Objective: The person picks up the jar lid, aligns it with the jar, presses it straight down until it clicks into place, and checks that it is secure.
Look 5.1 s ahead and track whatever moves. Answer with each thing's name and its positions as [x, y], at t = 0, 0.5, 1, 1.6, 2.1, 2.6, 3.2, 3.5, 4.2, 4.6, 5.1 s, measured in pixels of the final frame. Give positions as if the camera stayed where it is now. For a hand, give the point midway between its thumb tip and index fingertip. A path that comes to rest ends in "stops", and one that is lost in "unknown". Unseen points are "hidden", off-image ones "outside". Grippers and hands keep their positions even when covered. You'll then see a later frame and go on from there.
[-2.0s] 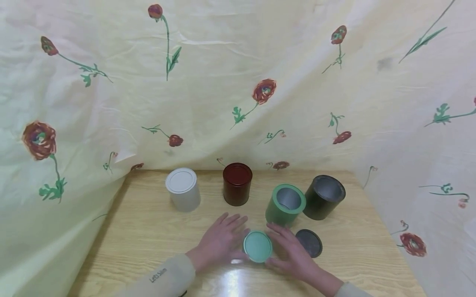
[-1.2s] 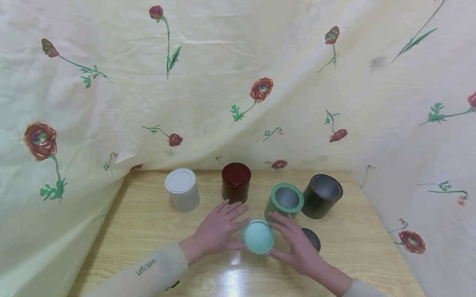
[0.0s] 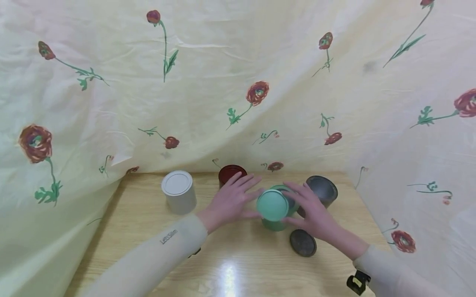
green jar lid: [273, 205] [279, 197] [282, 194] [284, 195] stops
left hand: [272, 204] [278, 197] [282, 193] [284, 193] [284, 195] stops
right hand: [290, 208] [295, 200] [299, 195] [300, 196] [300, 198] [300, 201] [298, 201] stops

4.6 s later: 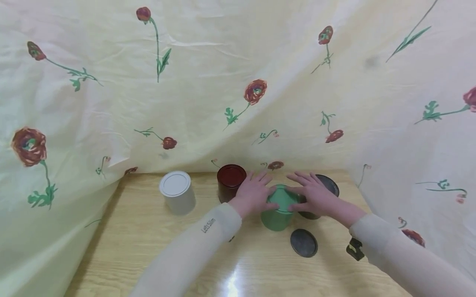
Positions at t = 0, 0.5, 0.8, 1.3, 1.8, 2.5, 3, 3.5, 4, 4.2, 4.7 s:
left hand: [286, 197] [287, 198] [288, 199] [284, 205] [282, 218] [285, 243] [291, 251] [297, 256] stops
right hand: [295, 198] [296, 200] [298, 201] [305, 205] [311, 213] [319, 236] [318, 246] [324, 246] [320, 245] [319, 245] [318, 247]

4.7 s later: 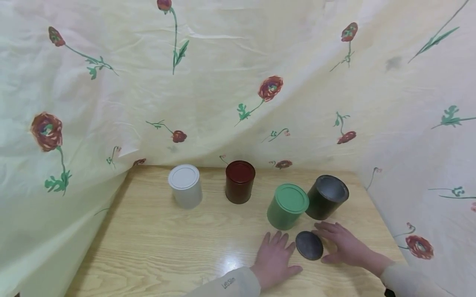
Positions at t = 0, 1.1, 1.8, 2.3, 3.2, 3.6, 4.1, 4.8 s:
black jar lid: [309, 245] [309, 247] [308, 253] [307, 255] [308, 258] [308, 260] [306, 260] [304, 257]
right hand: [325, 247] [326, 248] [324, 252] [323, 254] [322, 259] [322, 262] [320, 261] [319, 257]

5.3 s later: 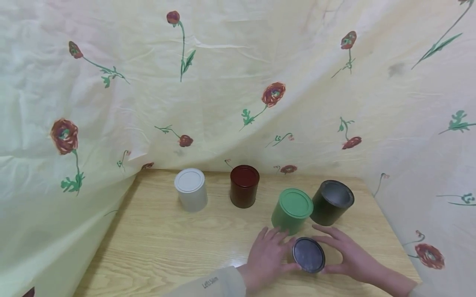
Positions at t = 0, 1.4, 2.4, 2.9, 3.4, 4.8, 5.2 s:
black jar lid: [309, 255] [310, 223] [320, 202] [330, 197] [335, 197] stops
left hand: [307, 253] [308, 221] [318, 200] [329, 195] [335, 193] unknown
right hand: [323, 256] [326, 225] [336, 206] [347, 202] [354, 201] stops

